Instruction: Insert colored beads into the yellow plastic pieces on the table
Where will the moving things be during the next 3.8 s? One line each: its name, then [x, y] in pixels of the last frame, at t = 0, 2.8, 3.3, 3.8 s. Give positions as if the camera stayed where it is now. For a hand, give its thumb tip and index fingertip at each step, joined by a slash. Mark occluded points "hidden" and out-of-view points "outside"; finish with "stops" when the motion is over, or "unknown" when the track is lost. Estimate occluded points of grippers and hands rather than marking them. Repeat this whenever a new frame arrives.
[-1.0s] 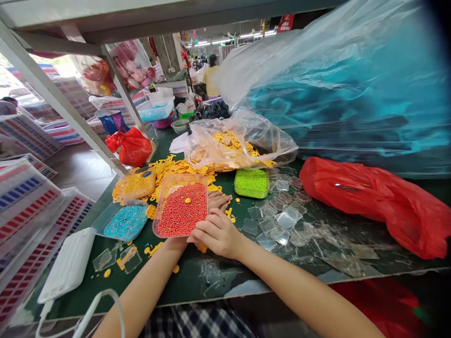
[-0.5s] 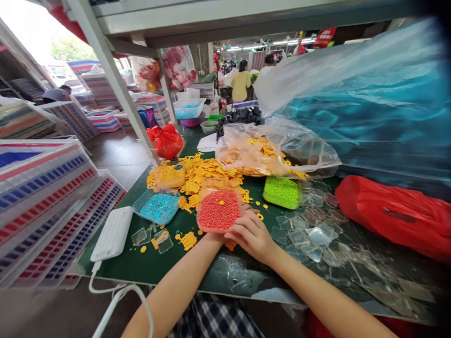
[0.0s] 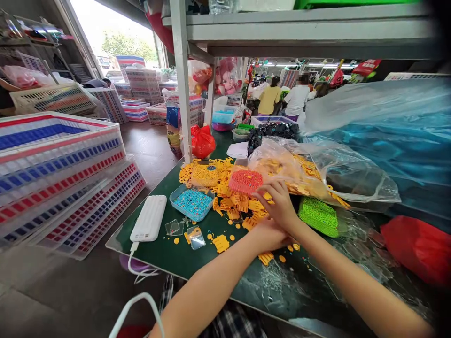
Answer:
clear tray of red beads: [245, 181] [233, 174] stops
left hand: [295, 235]/[296, 229] [272, 246]/[264, 242] [265, 254]/[259, 245] [267, 245]/[255, 230]
right hand: [254, 193]/[255, 195] [260, 274]/[265, 261] [264, 260]/[272, 252] [267, 260]/[271, 249]

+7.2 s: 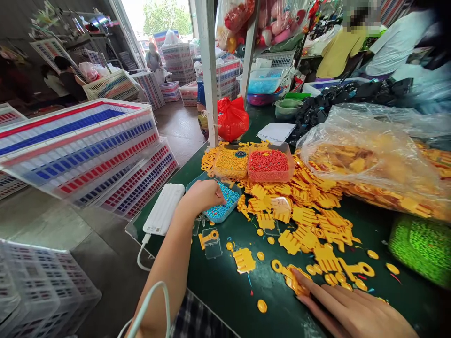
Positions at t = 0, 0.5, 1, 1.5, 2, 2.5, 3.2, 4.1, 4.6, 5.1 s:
clear tray of red beads: [269, 164] [269, 164] [269, 164] [269, 164] [269, 164] [269, 164] [269, 164] [287, 159] [384, 227] [358, 223]
yellow slotted plastic piece with ring handle: [297, 280] [297, 280] [297, 280] [297, 277] [295, 271] stops
left hand: [222, 201]/[220, 205] [222, 209]/[218, 210] [229, 199]/[223, 205] [314, 273]/[302, 268] [317, 273]/[304, 272] [313, 272]/[305, 271] [321, 263]/[312, 261] [289, 177]/[282, 175] [392, 254]/[375, 242] [332, 201]/[329, 191]
right hand: [314, 300]/[293, 277] [318, 298]/[318, 278] [314, 292]/[311, 272] [308, 290]/[317, 278] [299, 285]/[316, 279] [297, 281]/[310, 276] [297, 279]/[304, 275] [327, 269]/[334, 281] [339, 273]/[339, 281] [336, 275]/[340, 288]

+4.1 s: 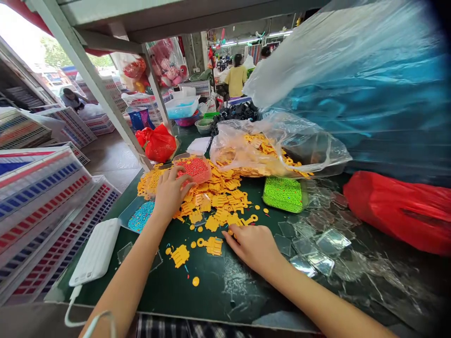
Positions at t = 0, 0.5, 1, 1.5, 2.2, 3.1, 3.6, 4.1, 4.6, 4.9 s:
clear tray of red beads: [195, 169] [249, 192] [246, 194] stops
clear tray of yellow beads: [154, 181] [154, 181] [154, 181] [159, 178] [171, 183] stops
left hand: [193, 181]/[191, 182] [245, 205]/[240, 203] [218, 187]/[218, 182] [172, 188]/[173, 189] [169, 188]/[173, 188] [168, 194]/[170, 193] [170, 186]/[168, 187] [218, 238]/[216, 240] [219, 243]/[219, 245] [215, 236]/[214, 240]
right hand: [227, 232]/[236, 238] [230, 230]/[236, 236] [231, 233]/[238, 240] [225, 236]/[235, 244] [223, 241]/[231, 243] [224, 243]/[229, 244] [227, 244]/[230, 241] [221, 256]/[224, 247] [221, 254]/[227, 253] [221, 254]/[226, 252]

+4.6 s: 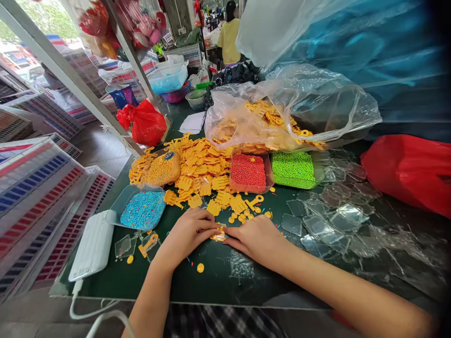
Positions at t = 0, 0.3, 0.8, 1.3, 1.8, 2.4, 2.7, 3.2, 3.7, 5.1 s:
left hand: [221, 230]/[221, 231] [216, 223]/[216, 225] [218, 227]/[215, 229] [222, 227]/[222, 229] [223, 225]/[223, 224] [240, 240]/[237, 239] [235, 231]/[233, 231] [241, 240]/[237, 238] [223, 227]/[220, 230] [248, 171]/[242, 173]
right hand: [224, 240]/[230, 237] [224, 240]/[230, 236] [225, 239]/[231, 239] [225, 239]/[233, 239] [239, 244]/[237, 234] [246, 230]/[248, 230] [246, 232]/[247, 231] [247, 229]/[249, 233] [241, 235]/[238, 236] [228, 231]/[230, 227]

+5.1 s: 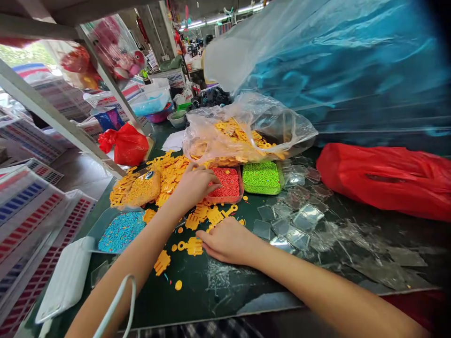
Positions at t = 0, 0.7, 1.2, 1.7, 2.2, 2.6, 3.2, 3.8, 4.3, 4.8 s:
left hand: [219, 185]/[215, 188] [226, 188]/[222, 189] [204, 221]/[204, 222] [196, 247]/[198, 249] [199, 250]/[201, 248] [197, 247]/[201, 246] [195, 244]/[195, 245] [197, 246]/[197, 249] [197, 249]/[202, 246] [197, 245]/[200, 241]
right hand: [204, 245]/[207, 241] [205, 244]/[208, 243] [206, 251]/[214, 250] [205, 260]/[211, 257] [205, 262]/[213, 258] [205, 258]/[212, 256] stops

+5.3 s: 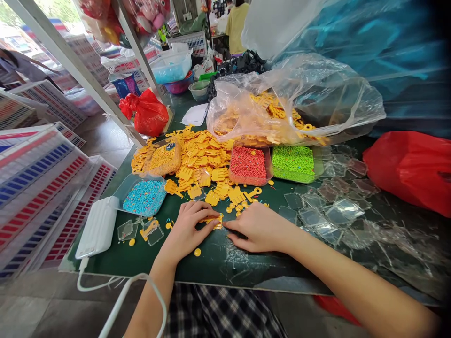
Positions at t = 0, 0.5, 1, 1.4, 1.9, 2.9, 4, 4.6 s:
left hand: [218, 220]/[220, 217] [229, 239]/[227, 233] [221, 235]/[218, 233] [221, 232]/[220, 229] [220, 227]/[218, 228] [215, 225]/[215, 226] [214, 227]/[212, 227] [208, 216]/[208, 215]
right hand: [229, 233]/[234, 232] [239, 218]/[244, 222] [240, 218]/[243, 221] [241, 215]/[245, 219] [252, 193]/[254, 197] [299, 173]/[301, 169] unknown

